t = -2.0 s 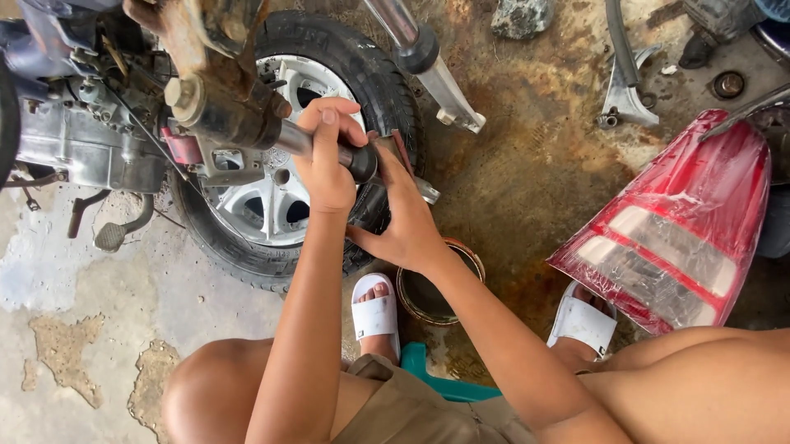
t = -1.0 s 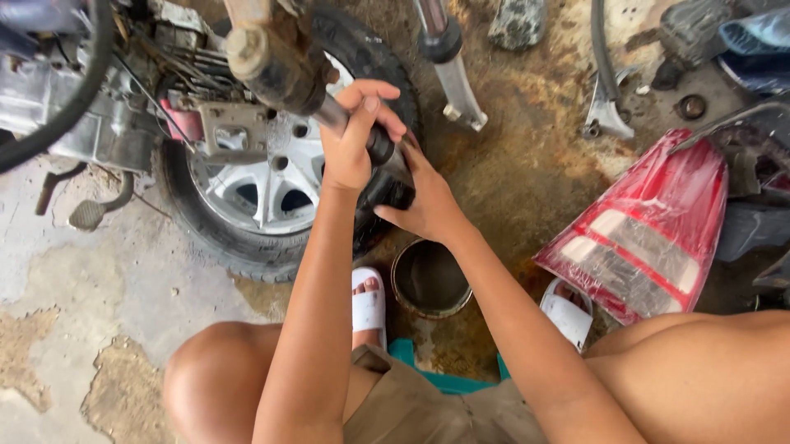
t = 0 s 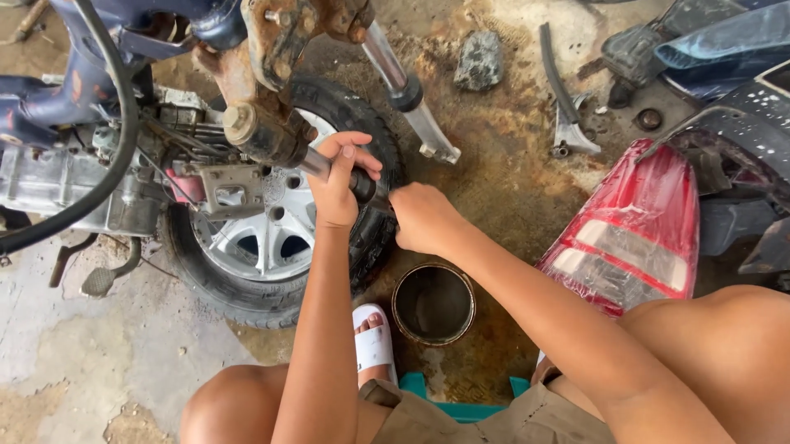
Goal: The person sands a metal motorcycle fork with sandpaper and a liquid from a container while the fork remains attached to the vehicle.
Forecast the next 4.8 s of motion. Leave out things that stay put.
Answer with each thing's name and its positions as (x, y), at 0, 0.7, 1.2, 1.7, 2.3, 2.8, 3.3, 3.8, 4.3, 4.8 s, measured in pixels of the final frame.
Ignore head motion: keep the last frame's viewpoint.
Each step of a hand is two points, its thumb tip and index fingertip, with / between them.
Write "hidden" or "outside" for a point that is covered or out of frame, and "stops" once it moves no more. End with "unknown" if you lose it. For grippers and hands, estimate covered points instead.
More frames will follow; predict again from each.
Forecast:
folded piece of sandpaper: (393, 201) (394, 202) (405, 208) (393, 204) (406, 203) (401, 198) (411, 206) (403, 199) (394, 200) (388, 193)
right hand: (406, 224)/(404, 219) (406, 222)/(405, 221) (416, 231)/(417, 222) (400, 228)/(400, 212) (409, 238)/(410, 214) (408, 228)/(405, 202) (419, 236)/(417, 223) (412, 225)/(414, 220) (407, 229)/(408, 223) (400, 218)/(395, 206)

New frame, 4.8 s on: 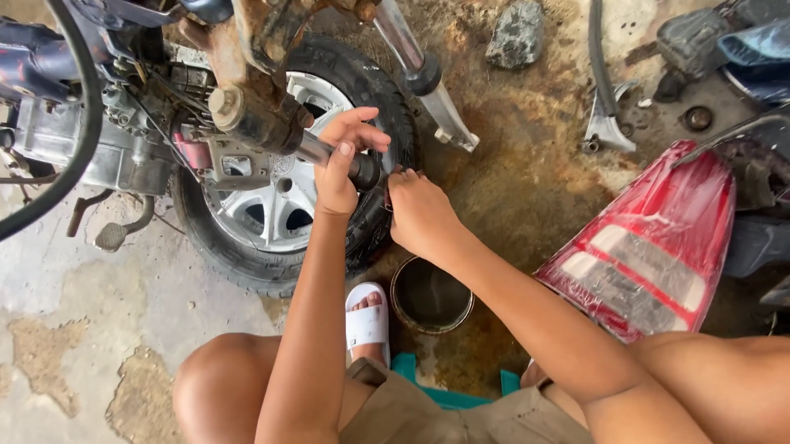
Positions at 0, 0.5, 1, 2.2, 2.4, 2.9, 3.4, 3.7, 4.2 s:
left hand: (348, 142)/(376, 110) (348, 140)/(370, 103) (351, 137)/(371, 103) (346, 142)/(359, 97) (345, 145)/(353, 96) stops
right hand: (402, 213)/(398, 199) (403, 207)/(399, 209) (410, 202)/(400, 201) (397, 190)/(392, 182) (393, 184)/(380, 177) (404, 180)/(387, 182) (401, 173)/(388, 186) (394, 177)/(381, 182) (408, 186)/(397, 189)

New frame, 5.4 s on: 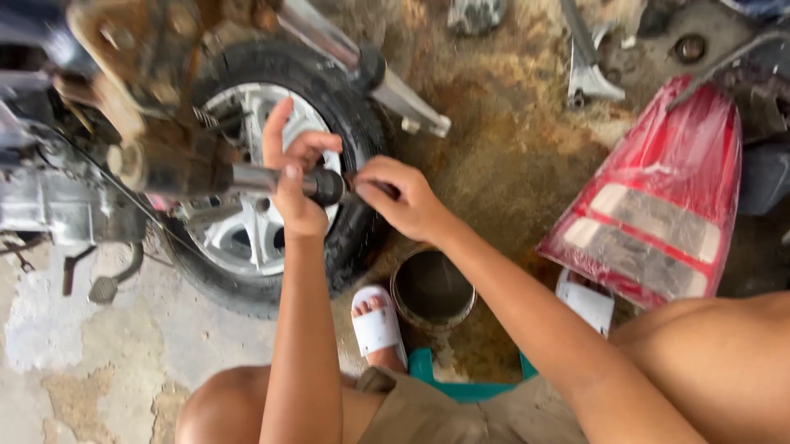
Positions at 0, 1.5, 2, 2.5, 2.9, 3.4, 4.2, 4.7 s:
folded piece of sandpaper: (370, 185) (394, 189) (396, 188) (399, 193) (392, 189) (367, 189) (396, 191) (376, 180)
left hand: (287, 169)/(283, 102) (296, 165)/(283, 103) (296, 163)/(281, 102) (298, 165)/(282, 104) (299, 164)/(282, 104) (296, 166)/(284, 111) (295, 160)/(278, 109) (277, 152)/(273, 144)
right hand: (358, 187)/(353, 187) (380, 195)/(371, 193) (383, 190)/(375, 193) (397, 200)/(382, 197) (399, 199)/(380, 193) (380, 206)/(358, 193) (410, 201)/(387, 194) (388, 197)/(362, 183)

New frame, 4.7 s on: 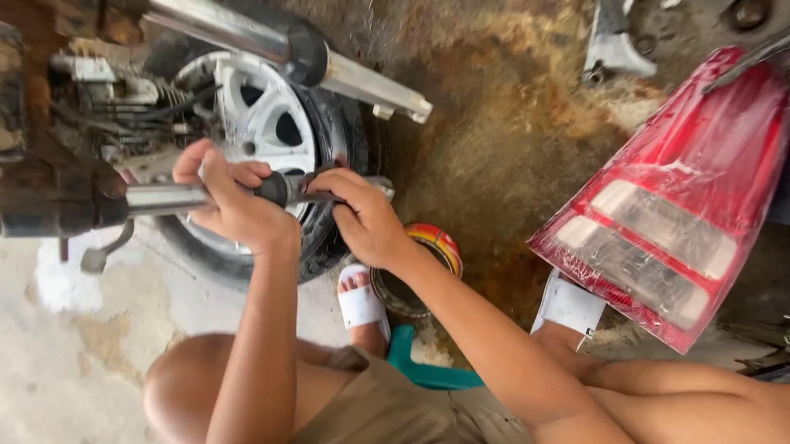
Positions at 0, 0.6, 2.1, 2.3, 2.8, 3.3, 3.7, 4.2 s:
folded piece of sandpaper: (323, 186) (343, 172) (380, 166) (355, 168) (342, 170) (357, 167) (367, 164) (365, 163)
left hand: (206, 159)/(203, 148) (217, 164)/(211, 157) (235, 159)/(224, 161) (233, 157)/(221, 158) (231, 160)/(217, 161) (231, 151)/(217, 156) (238, 152)/(222, 157) (231, 155)/(223, 160)
right hand: (338, 205)/(306, 191) (339, 204)/(317, 184) (386, 191)/(370, 184) (358, 189)/(344, 188) (339, 194)/(328, 189) (358, 191)/(351, 188) (353, 187)/(349, 186) (351, 183)/(348, 183)

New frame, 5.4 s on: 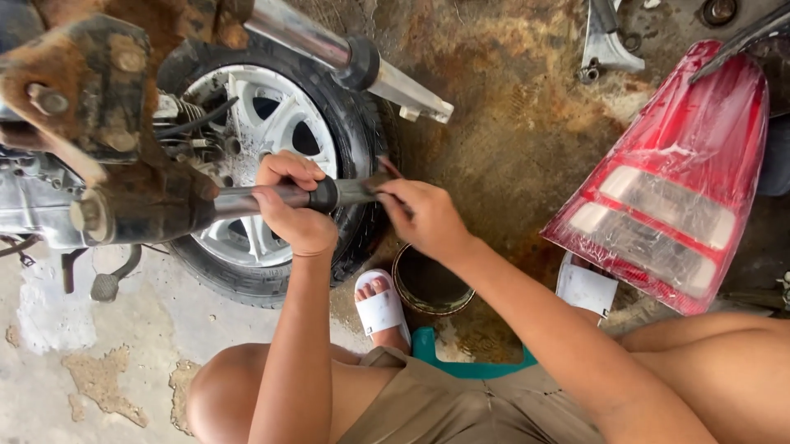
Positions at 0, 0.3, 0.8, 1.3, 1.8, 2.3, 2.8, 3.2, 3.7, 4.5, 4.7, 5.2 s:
folded piece of sandpaper: (383, 178) (356, 179) (392, 180) (390, 181) (366, 180) (363, 179) (417, 166) (443, 247) (430, 264) (415, 171) (382, 156) (434, 163)
left hand: (249, 190)/(306, 183) (251, 185)/(304, 182) (255, 184)/(305, 185) (262, 184)/(311, 181) (262, 183)/(311, 180) (258, 186)/(308, 183) (268, 179)/(306, 181) (272, 175)/(303, 180) (278, 170)/(307, 182) stops
right hand: (380, 197)/(376, 194) (355, 197)/(346, 196) (389, 197)/(385, 193) (379, 188)/(370, 188) (358, 199)/(349, 203) (352, 201)/(345, 202) (414, 163)/(410, 173) (439, 240)/(433, 248) (436, 279)/(439, 283) (415, 200)/(401, 196) (386, 193)/(361, 186) (444, 168)/(426, 157)

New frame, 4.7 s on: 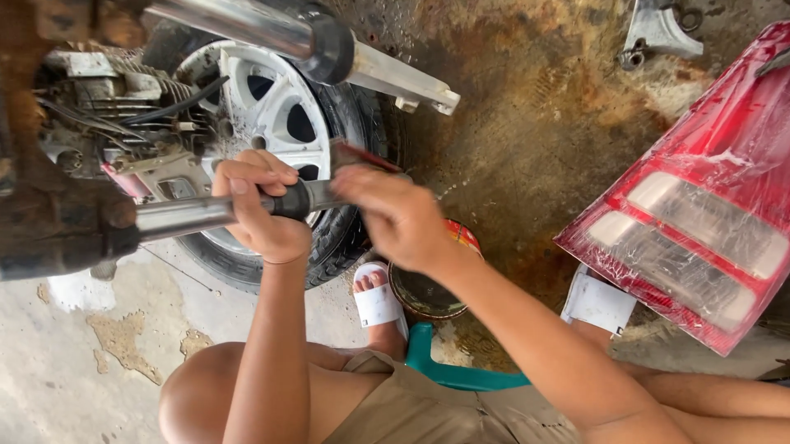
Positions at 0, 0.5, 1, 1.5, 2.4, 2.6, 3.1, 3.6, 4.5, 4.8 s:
folded piece of sandpaper: (358, 159) (428, 162) (414, 197) (409, 209) (403, 177) (424, 176) (371, 189) (344, 184) (344, 194) (349, 183)
left hand: (231, 177)/(273, 186) (230, 184)/(263, 190) (235, 181)/(261, 186) (234, 180)/(259, 187) (237, 188)/(260, 195) (244, 184)/(269, 192) (241, 175)/(272, 190) (235, 182)/(263, 191) (227, 182)/(262, 206) (232, 186)/(258, 206)
right hand: (363, 202)/(332, 194) (440, 168)/(419, 155) (430, 208)/(403, 171) (411, 226)/(391, 184) (421, 196)/(400, 173) (411, 218)/(384, 183) (393, 229)/(366, 179) (375, 235)/(341, 165) (379, 256)/(347, 170) (384, 237)/(340, 144)

